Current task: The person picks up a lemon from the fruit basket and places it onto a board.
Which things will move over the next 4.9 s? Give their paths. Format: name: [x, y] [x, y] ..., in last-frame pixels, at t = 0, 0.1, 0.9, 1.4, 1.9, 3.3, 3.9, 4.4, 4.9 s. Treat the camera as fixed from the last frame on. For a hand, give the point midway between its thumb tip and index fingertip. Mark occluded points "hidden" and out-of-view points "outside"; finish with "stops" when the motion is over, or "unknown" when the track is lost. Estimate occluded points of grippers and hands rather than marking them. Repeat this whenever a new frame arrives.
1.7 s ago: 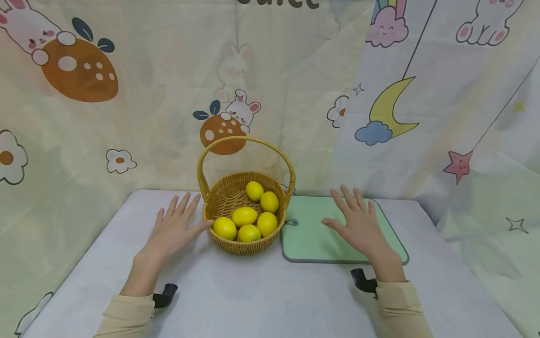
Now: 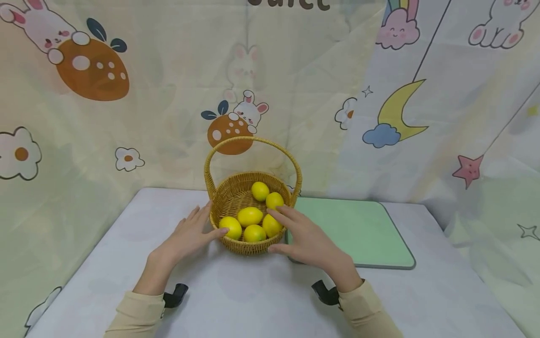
yellow lemon: [272, 225] [272, 225] [270, 225] [266, 224] [266, 221] [315, 199] [305, 200] stops
right hand: [270, 230] [270, 228] [266, 222] [267, 223] [266, 221] [314, 201] [305, 201] [302, 203] [302, 196]

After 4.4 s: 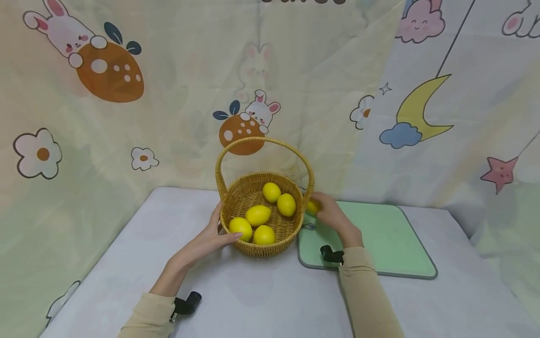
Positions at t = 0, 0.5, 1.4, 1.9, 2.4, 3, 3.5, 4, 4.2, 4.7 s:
yellow lemon: [287, 205] [287, 205] [287, 205] [287, 205] [287, 205] hidden hidden [276, 213] [276, 215] [275, 221]
right hand: [315, 205] [314, 198] [319, 178] [288, 188] [270, 203] [274, 211] [273, 211] [273, 210] [272, 213] [274, 221]

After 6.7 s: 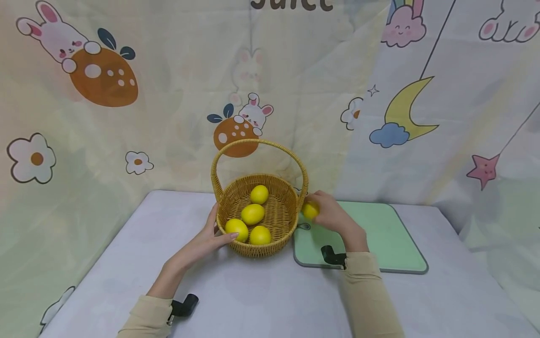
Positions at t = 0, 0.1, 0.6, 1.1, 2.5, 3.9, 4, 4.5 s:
yellow lemon: [260, 236] [260, 236] [260, 236] [260, 236] [260, 236] [259, 229] [259, 227] [271, 215]
right hand: [312, 212] [310, 214] [312, 217] [315, 214] [296, 204] [259, 231] [259, 230] [274, 218]

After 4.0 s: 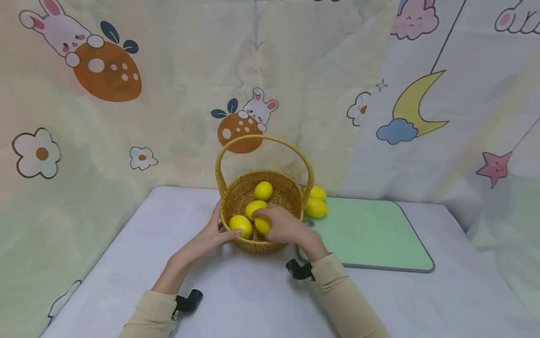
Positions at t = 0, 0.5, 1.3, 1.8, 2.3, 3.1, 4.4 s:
yellow lemon: [263, 224] [276, 212] [316, 212] [313, 220] [313, 225] [310, 224] [318, 225]
right hand: [263, 227] [278, 216] [319, 215] [314, 222] [311, 221] [313, 222] [313, 211]

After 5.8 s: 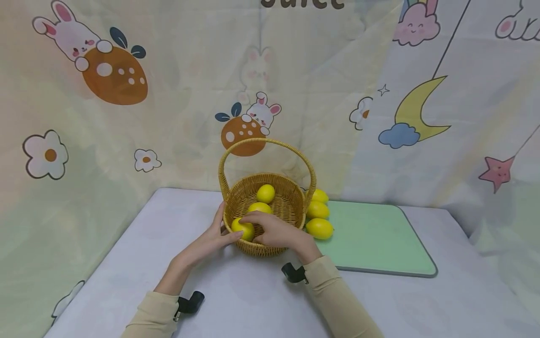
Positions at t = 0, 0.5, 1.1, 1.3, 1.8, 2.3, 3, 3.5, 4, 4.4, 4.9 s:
yellow lemon: [243, 229] [252, 234] [254, 232] [259, 230] [279, 214] [312, 200] [335, 192] [338, 198] [336, 206] stops
right hand: [249, 232] [250, 237] [256, 236] [259, 232] [278, 217] [310, 201] [335, 192] [339, 199] [340, 206] [342, 200] [338, 191]

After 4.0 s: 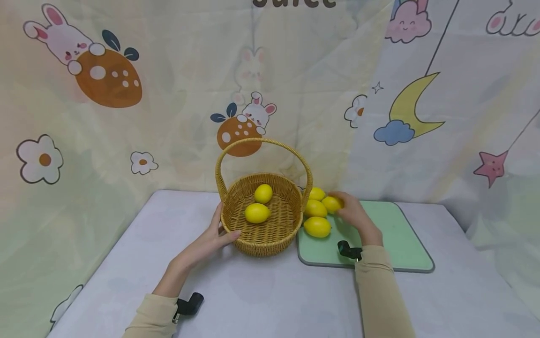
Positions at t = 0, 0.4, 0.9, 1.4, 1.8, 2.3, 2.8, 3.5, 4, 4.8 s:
yellow lemon: [257, 213] [257, 213] [257, 213] [257, 213] [257, 213] [257, 213] [256, 214] [255, 225] [253, 230] [263, 222]
right hand: [337, 204] [339, 198] [335, 189] [327, 180] [300, 189] [265, 211] [257, 216] [256, 221] [254, 230] [264, 223]

